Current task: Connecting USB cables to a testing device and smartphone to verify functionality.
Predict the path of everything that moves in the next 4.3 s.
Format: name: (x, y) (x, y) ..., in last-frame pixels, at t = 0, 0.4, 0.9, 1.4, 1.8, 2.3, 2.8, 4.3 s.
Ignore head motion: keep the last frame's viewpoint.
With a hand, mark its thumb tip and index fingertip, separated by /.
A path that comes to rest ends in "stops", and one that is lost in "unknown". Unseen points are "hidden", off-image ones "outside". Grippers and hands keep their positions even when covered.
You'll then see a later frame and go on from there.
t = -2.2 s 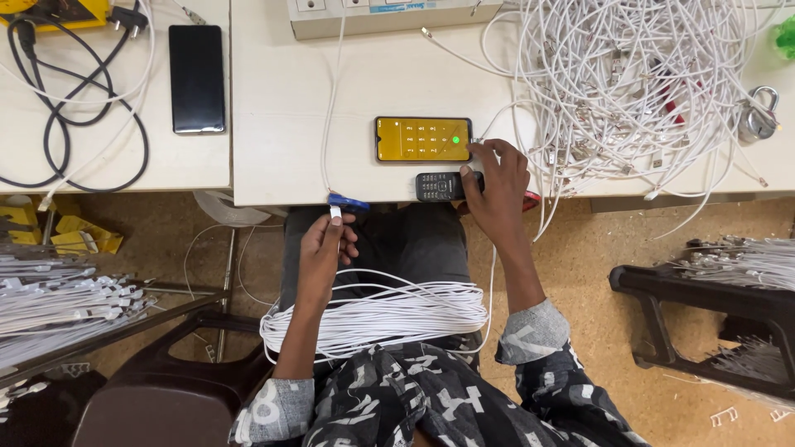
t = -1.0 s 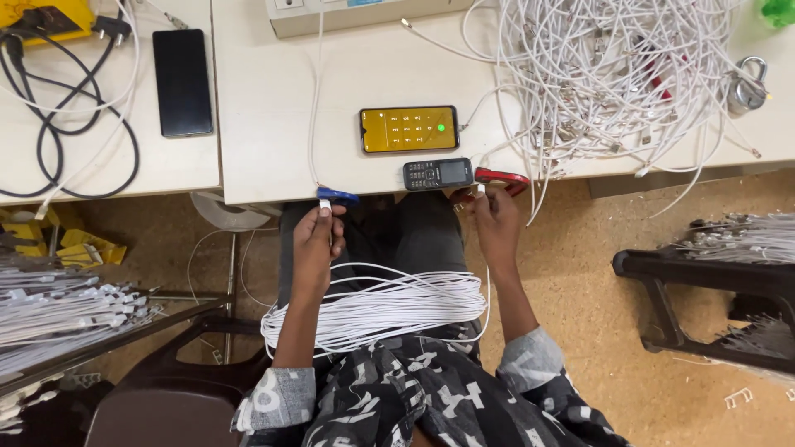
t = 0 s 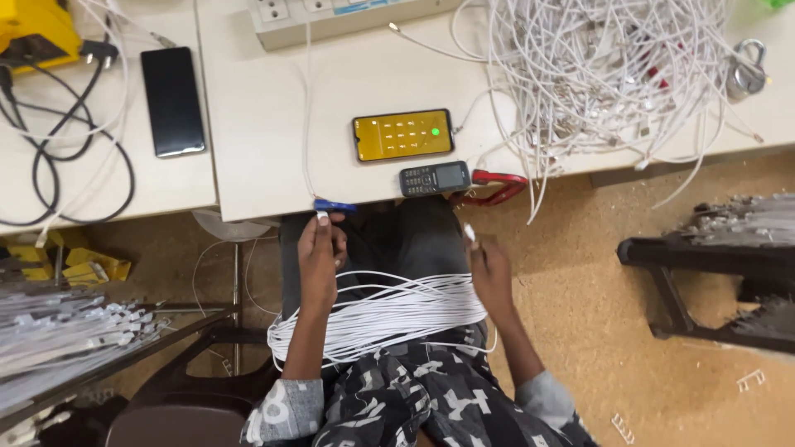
white USB cable: (494, 338) (494, 324) (498, 321) (497, 319) (495, 320) (494, 319) (493, 315) (501, 335)
right hand: (480, 245)/(475, 240) (488, 210)/(475, 215) (488, 202)/(472, 207) (487, 203)/(470, 198) (488, 205)/(470, 200) (489, 203)/(471, 200) (486, 195)/(471, 200) (484, 193)/(470, 201)

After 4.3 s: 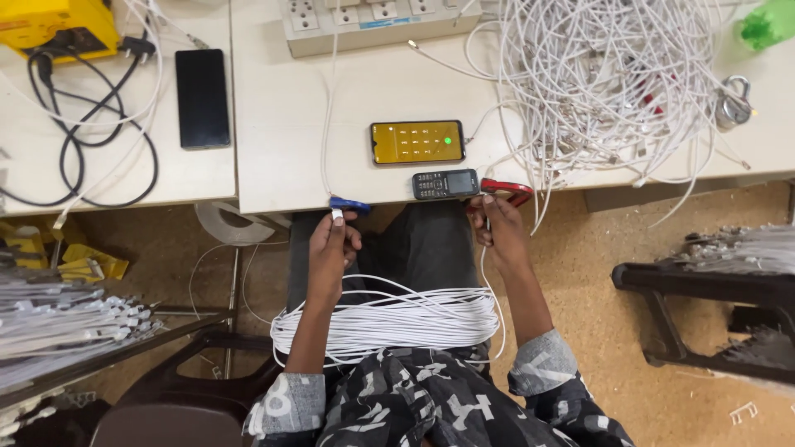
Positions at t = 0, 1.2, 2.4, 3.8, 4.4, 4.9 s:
white USB cable: (503, 333) (493, 326) (491, 309) (697, 302) (519, 369) (519, 369)
white USB cable: hidden hidden hidden hidden (391, 283) (387, 304)
left hand: (339, 216)/(355, 217) (342, 217)/(359, 221) (320, 229)/(339, 234) outside/(25, 294) (367, 287)/(379, 294) (251, 272)/(263, 266)
right hand: (489, 196)/(476, 204) (490, 198)/(477, 207) (493, 205)/(483, 215) (651, 258)/(644, 267) (405, 278)/(410, 278) (470, 320)/(455, 312)

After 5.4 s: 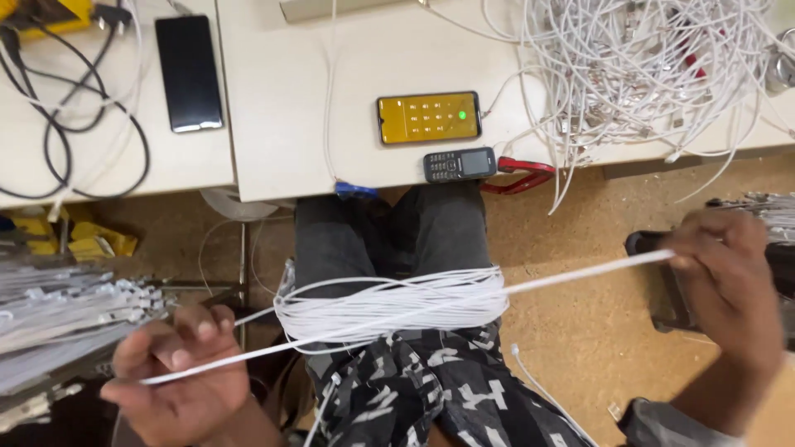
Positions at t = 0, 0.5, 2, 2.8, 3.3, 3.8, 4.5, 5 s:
white USB cable: (410, 314) (471, 309) (431, 318) (420, 320) stops
left hand: (106, 388)/(143, 342) outside (347, 212)/(354, 200) (349, 209)/(356, 198) (347, 211)/(357, 200) (341, 210)/(361, 199) (337, 199)/(343, 202) (342, 205)/(349, 201)
right hand: (669, 249)/(659, 244) (762, 227)/(757, 231) (504, 184)/(495, 179) stops

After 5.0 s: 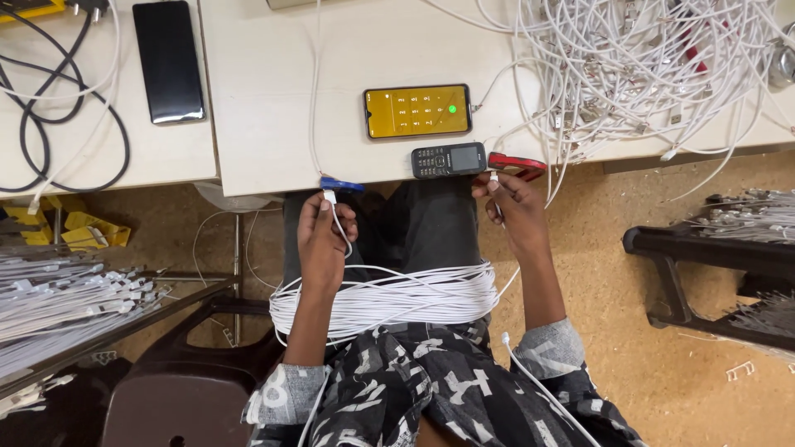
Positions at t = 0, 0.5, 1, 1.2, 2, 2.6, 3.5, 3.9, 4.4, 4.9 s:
left hand: (325, 203)/(332, 199) (325, 204)/(335, 202) (324, 204)/(335, 200) (325, 203)/(336, 198) (322, 204)/(340, 200) (324, 208)/(339, 201) (322, 216)/(332, 212) (313, 216)/(323, 212) stops
right hand: (492, 184)/(482, 178) (492, 184)/(481, 181) (490, 177)/(494, 180) (491, 175)/(502, 182) (498, 190)/(496, 189) (468, 129)/(466, 104) (469, 131)/(470, 103) (484, 135)/(466, 115) (486, 135)/(471, 113) (489, 135)/(475, 116)

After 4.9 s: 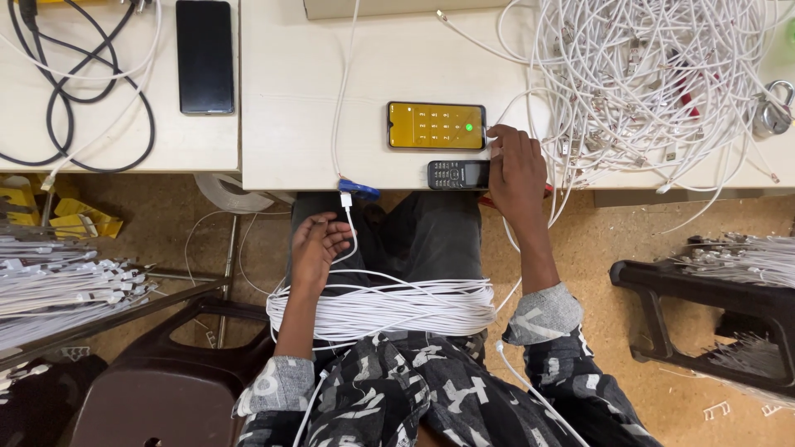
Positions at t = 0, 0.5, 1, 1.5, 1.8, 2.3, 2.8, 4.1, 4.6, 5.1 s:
left hand: (322, 218)/(333, 215) (321, 218)/(335, 216) (345, 207)/(362, 206) (343, 201)/(363, 197) (341, 197)/(362, 198) (339, 197)/(363, 200) (341, 199)/(362, 203) (328, 223)/(350, 223) unknown
right hand: (503, 154)/(492, 134) (518, 177)/(510, 171) (512, 199)/(499, 203) (510, 186)/(495, 196) (510, 191)/(494, 197) (506, 189)/(492, 196) (504, 190)/(490, 197) (504, 234)/(493, 233) unknown

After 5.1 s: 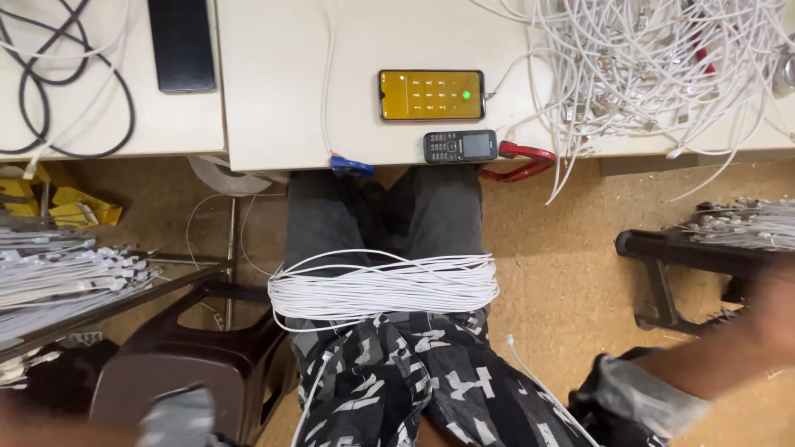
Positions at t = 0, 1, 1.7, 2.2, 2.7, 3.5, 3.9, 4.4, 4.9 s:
white USB cable: hidden (367, 248) (380, 240) (362, 359) (417, 270) (429, 259) (420, 276) (426, 271) (425, 265)
left hand: outside/(154, 73) (381, 267)/(396, 262) (333, 244)/(354, 240) (114, 407)/(123, 375) (46, 326)/(14, 326) (223, 235)/(244, 227) (357, 231)/(363, 221) stops
right hand: (734, 230)/(721, 219) (407, 260)/(407, 255) (399, 252)/(399, 245) (481, 357)/(460, 339) (761, 257)/(749, 247) (611, 172)/(595, 159) (455, 102)/(444, 101) (447, 87)/(439, 89) (462, 71)/(453, 82)

